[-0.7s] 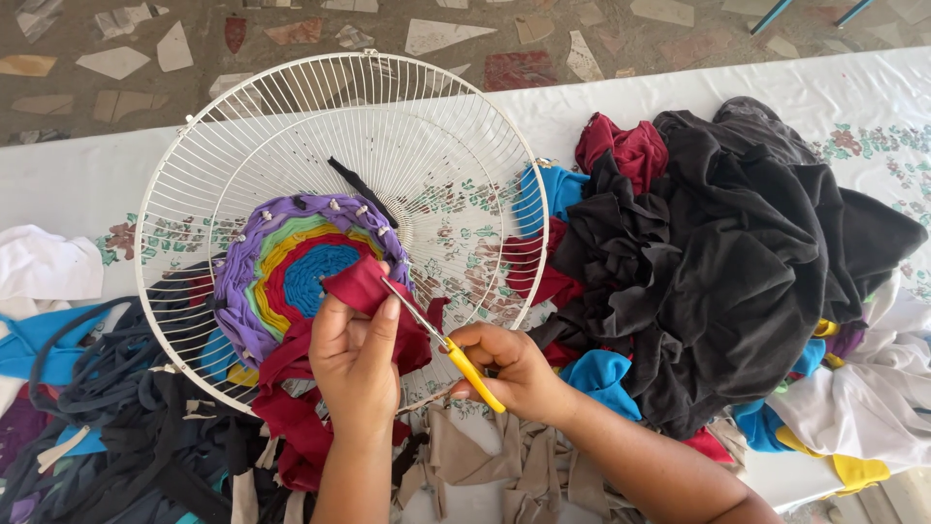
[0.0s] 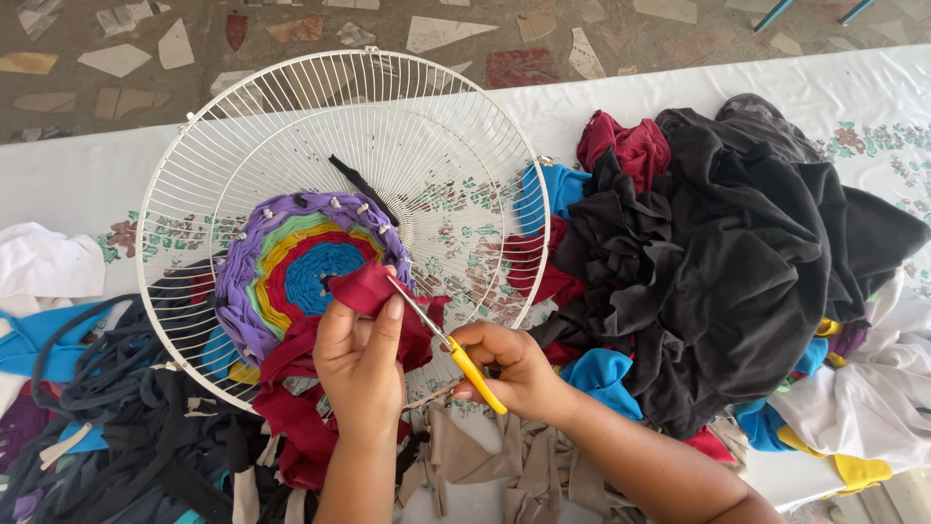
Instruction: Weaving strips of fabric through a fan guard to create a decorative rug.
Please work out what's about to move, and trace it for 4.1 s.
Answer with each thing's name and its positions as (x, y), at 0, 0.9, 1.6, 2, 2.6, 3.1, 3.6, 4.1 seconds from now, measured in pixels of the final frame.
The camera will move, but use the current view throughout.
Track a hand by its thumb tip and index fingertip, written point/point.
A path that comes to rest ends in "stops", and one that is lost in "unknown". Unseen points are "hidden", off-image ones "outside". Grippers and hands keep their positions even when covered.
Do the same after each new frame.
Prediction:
yellow-handled scissors: (449, 345) (454, 342) (459, 338) (458, 335) (513, 253) (457, 261) stops
long dark red fabric strip: (362, 290) (379, 291) (392, 294) (394, 294) (428, 313) (447, 358) (416, 342) (513, 348)
left hand: (393, 306)/(374, 275) (407, 311)/(387, 275) (421, 317)/(407, 282) (425, 316)/(411, 283) (416, 312)/(430, 293) (434, 338)/(452, 354) (354, 341)/(363, 339) (522, 381)/(510, 341)
right hand: (454, 397)/(450, 349) (453, 394)/(456, 343) (454, 390)/(463, 334) (453, 388)/(464, 331) (520, 288)/(532, 270) (498, 351)/(489, 299) (510, 333)/(503, 356) (517, 333)/(519, 331)

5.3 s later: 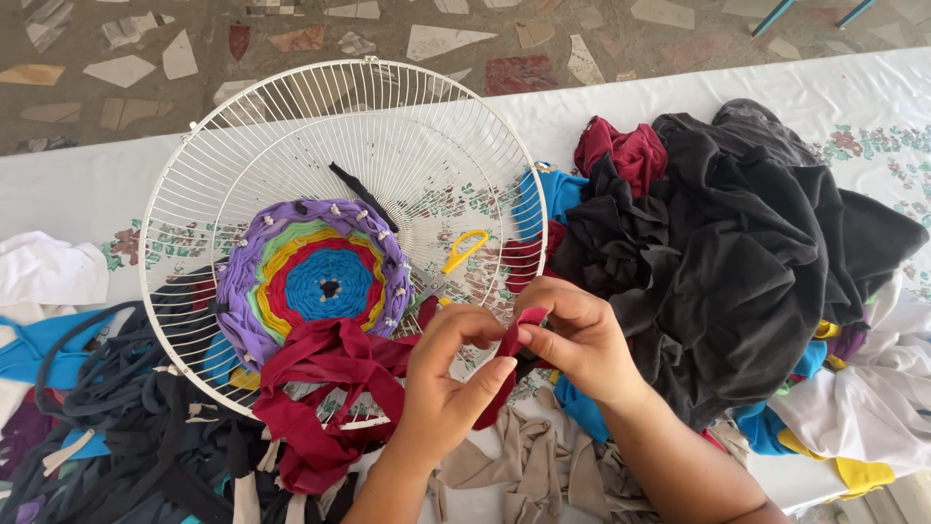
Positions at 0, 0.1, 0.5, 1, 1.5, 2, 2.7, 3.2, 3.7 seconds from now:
yellow-handled scissors: (454, 263) (454, 263) (454, 263) (454, 263) (454, 263) (454, 263) (473, 286) (495, 358) (496, 358)
long dark red fabric strip: (512, 344) (514, 338) (502, 363) (506, 311) (491, 333) (435, 350) (406, 363) (426, 363) (427, 364)
left hand: (513, 358)/(502, 336) (518, 363)/(490, 334) (491, 339)/(479, 335) (497, 338)/(491, 300) (502, 343)/(495, 318) (424, 323)/(426, 311) (393, 318)/(381, 285) (419, 330)/(411, 297) (429, 340)/(421, 305)
right hand: (521, 336)/(522, 331) (517, 334)/(520, 326) (509, 344)/(515, 326) (506, 340)/(509, 298) (509, 328)/(498, 324) (472, 313)/(471, 288) (510, 322)/(521, 309) (524, 405)/(503, 349) (524, 396)/(502, 349)

